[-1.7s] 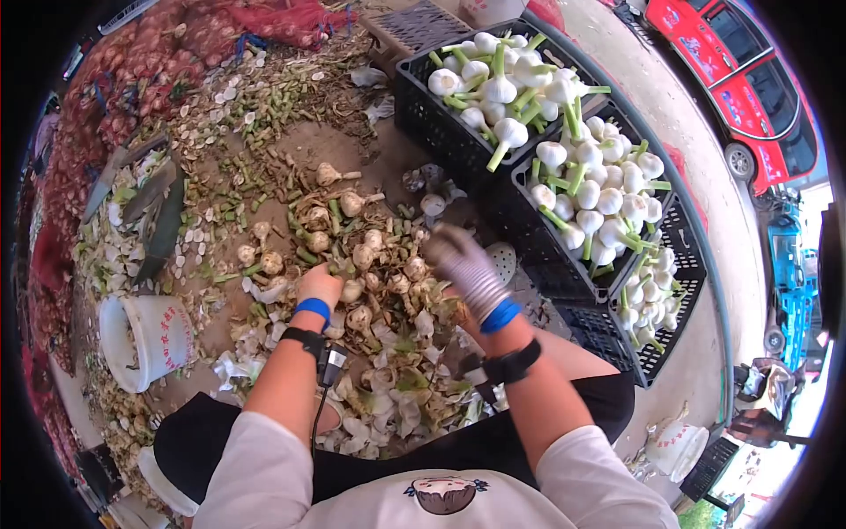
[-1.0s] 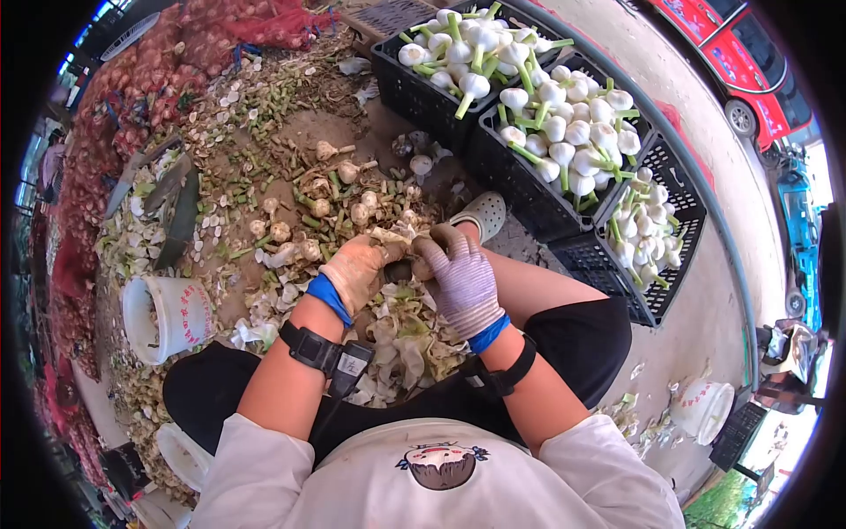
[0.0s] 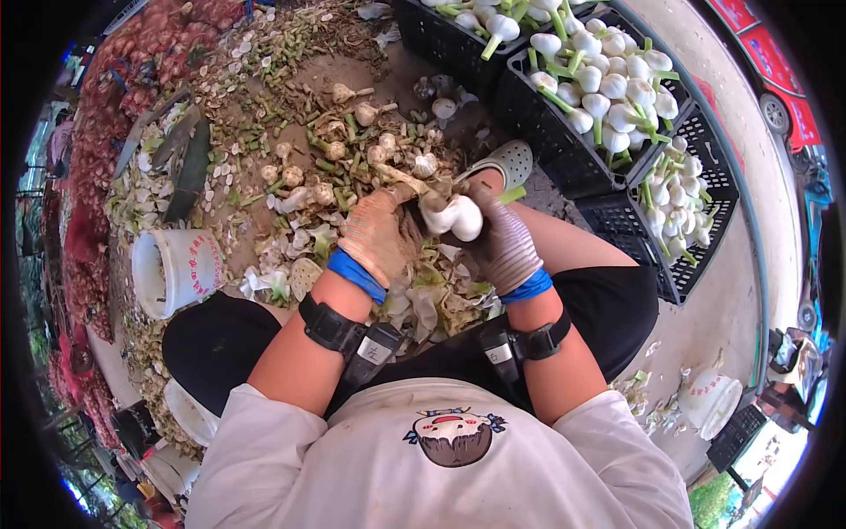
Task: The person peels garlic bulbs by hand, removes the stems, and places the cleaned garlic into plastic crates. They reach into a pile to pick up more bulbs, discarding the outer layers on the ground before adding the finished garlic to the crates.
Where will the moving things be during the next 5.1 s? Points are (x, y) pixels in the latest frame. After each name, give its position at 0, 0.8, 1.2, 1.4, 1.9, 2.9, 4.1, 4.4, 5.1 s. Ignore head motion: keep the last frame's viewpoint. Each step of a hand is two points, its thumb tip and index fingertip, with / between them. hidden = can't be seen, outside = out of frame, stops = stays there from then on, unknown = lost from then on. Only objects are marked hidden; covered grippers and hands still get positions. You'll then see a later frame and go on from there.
garlic bulb with stem: (461, 217) (473, 225) (474, 232) (472, 238) (478, 231) hidden hidden hidden hidden
garlic bulb with stem: (322, 193) (322, 193) (322, 193) (322, 193) (322, 193) (322, 193) (322, 193) (316, 183) (423, 209)
left hand: (417, 188)/(432, 184) (449, 226)/(453, 225) (460, 228)/(460, 222) (462, 219)/(465, 221) (465, 224)/(465, 220) (447, 223)/(471, 225) (343, 211)/(331, 199) (325, 202)/(326, 182) (418, 198)/(409, 194)
right hand: (479, 185)/(461, 193) (486, 181)/(461, 184) (477, 196)/(470, 191) (474, 196)/(469, 188) (480, 199)/(475, 185) (463, 196)/(460, 187) (428, 241)/(436, 233) (403, 234)/(410, 222) (416, 227)/(431, 185)

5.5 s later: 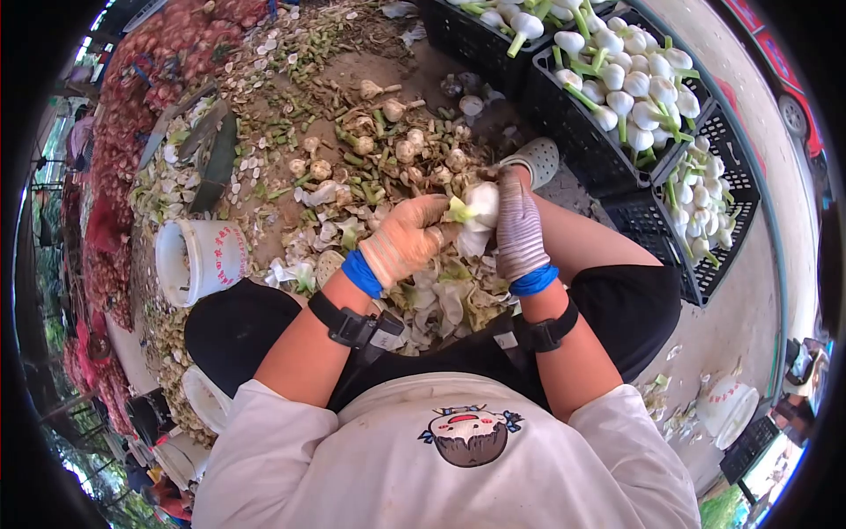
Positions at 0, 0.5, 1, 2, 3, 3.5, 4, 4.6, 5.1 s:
garlic bulb with stem: (481, 206) (460, 208) (493, 206) hidden hidden hidden hidden hidden hidden
garlic bulb with stem: (403, 209) (403, 209) (403, 209) hidden (457, 203) (479, 196) (505, 208) (491, 205) (480, 210)
left hand: (456, 228)/(456, 206) (412, 187)/(423, 168) (456, 206)/(459, 187) (405, 218)/(410, 197) (458, 202)/(451, 192) (460, 197)/(457, 188) (468, 226)/(470, 206) (471, 214)/(463, 187) (429, 187)/(426, 170)
right hand: (493, 179)/(481, 179) (487, 176)/(461, 191) (506, 180)/(482, 180) (456, 206)/(458, 194) (463, 224)/(472, 186) (493, 189)/(476, 182) (524, 179)/(487, 200) (512, 177)/(507, 183) (480, 211)/(480, 184)

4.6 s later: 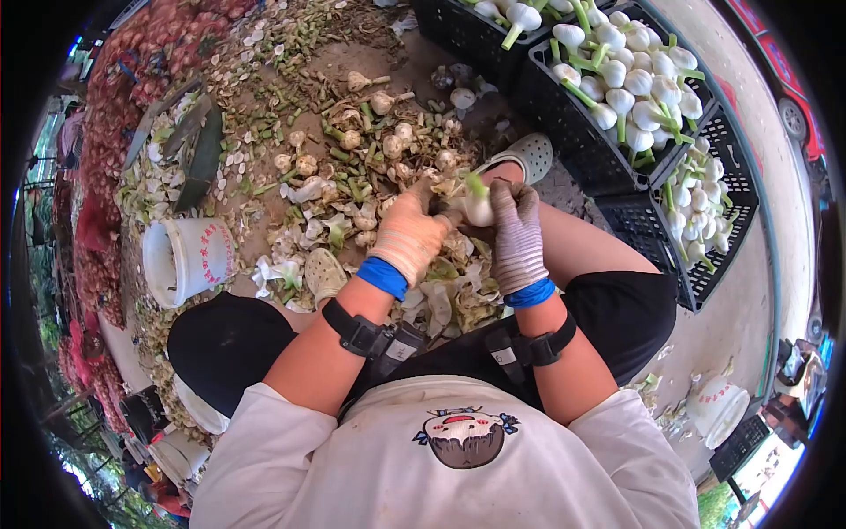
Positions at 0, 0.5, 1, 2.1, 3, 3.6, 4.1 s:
garlic bulb with stem: hidden hidden hidden (446, 209) (461, 201) (472, 227) (500, 217)
left hand: (459, 220)/(451, 190) (415, 190)/(412, 171) (441, 193)/(441, 175) (443, 187)/(443, 186) (424, 201)/(427, 201) (443, 229)/(450, 213) (430, 196)/(444, 185)
right hand: (503, 182)/(498, 186) (468, 220)/(469, 188) (483, 204)/(472, 185) (436, 230)/(458, 183) (464, 212)/(461, 177) (500, 183)/(481, 182) (512, 190)/(488, 195)

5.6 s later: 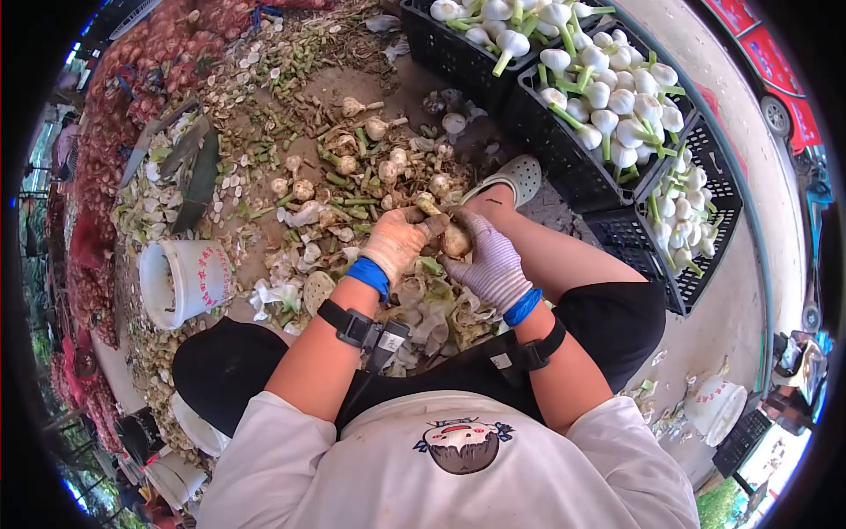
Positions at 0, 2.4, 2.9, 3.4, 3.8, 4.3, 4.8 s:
garlic bulb with stem: hidden hidden (446, 238) (476, 232) (450, 226) (478, 250) (488, 238)
left hand: (452, 219)/(440, 221) (371, 275)/(373, 262) (441, 231)/(428, 225) (458, 240)/(453, 233) (439, 244)/(435, 236) (413, 251)/(411, 238) (450, 255)/(457, 235)
right hand: (446, 258)/(458, 209) (471, 205)/(462, 206) (440, 253)/(448, 216) (488, 206)/(465, 216) (450, 238)/(461, 201) (494, 200)/(467, 221) (493, 214)/(475, 218)

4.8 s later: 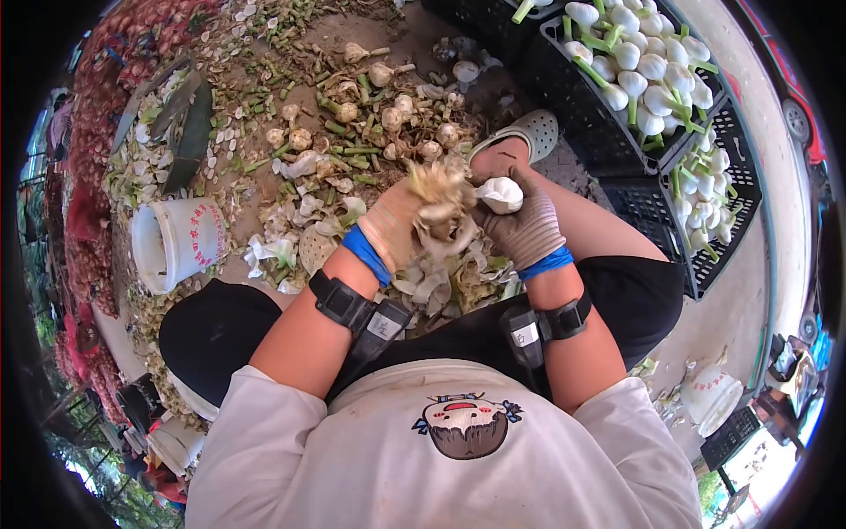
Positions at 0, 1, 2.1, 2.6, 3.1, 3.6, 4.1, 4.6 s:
garlic bulb with stem: hidden hidden (474, 183) (480, 201) (507, 186) (506, 179) hidden hidden
garlic bulb with stem: (448, 134) (448, 134) (448, 134) (448, 134) (448, 134) (448, 134) (460, 148) (476, 169)
left hand: (459, 210)/(468, 188) (396, 249)/(409, 230) (439, 189)/(439, 181) (420, 173)/(418, 151) (429, 184)/(459, 182) (458, 231)/(459, 214) (454, 149)/(454, 123) (475, 158)/(472, 148)
right hand: (508, 167)/(488, 171) (539, 133)/(512, 141) (468, 186)/(468, 160) (508, 150)/(460, 185) (521, 158)/(501, 157) (545, 149)/(529, 151) (513, 148)/(508, 141) (464, 182)/(485, 138)

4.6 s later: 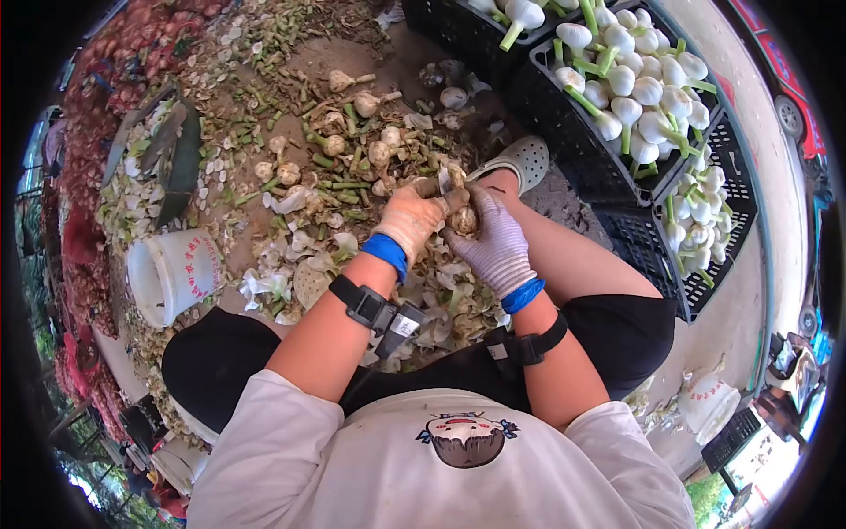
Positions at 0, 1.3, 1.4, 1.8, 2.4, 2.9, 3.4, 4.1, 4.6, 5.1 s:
garlic bulb with stem: (463, 218) (450, 251) (458, 244) (473, 251) (484, 241) (736, 210) hidden hidden hidden hidden
garlic bulb with stem: (417, 190) (417, 190) (417, 190) (417, 190) (417, 190) (431, 192) (446, 194) (476, 225) (476, 229) (699, 204)
left hand: (461, 207)/(459, 193) (435, 240)/(424, 221) (441, 261)/(431, 238) (403, 222)/(395, 197) (466, 245)/(453, 219) (414, 209)/(421, 189) (439, 194)/(439, 177) (453, 235)/(456, 210) (417, 207)/(423, 189) (404, 192)/(388, 151)
right hand: (451, 232)/(472, 184) (454, 246)/(464, 201) (468, 226)/(458, 223) (501, 205)/(465, 227) (508, 202)/(486, 197) (676, 216)/(649, 177) (454, 214)/(474, 173) (506, 222)/(469, 233) (522, 200)/(468, 219) (690, 214)/(673, 181)

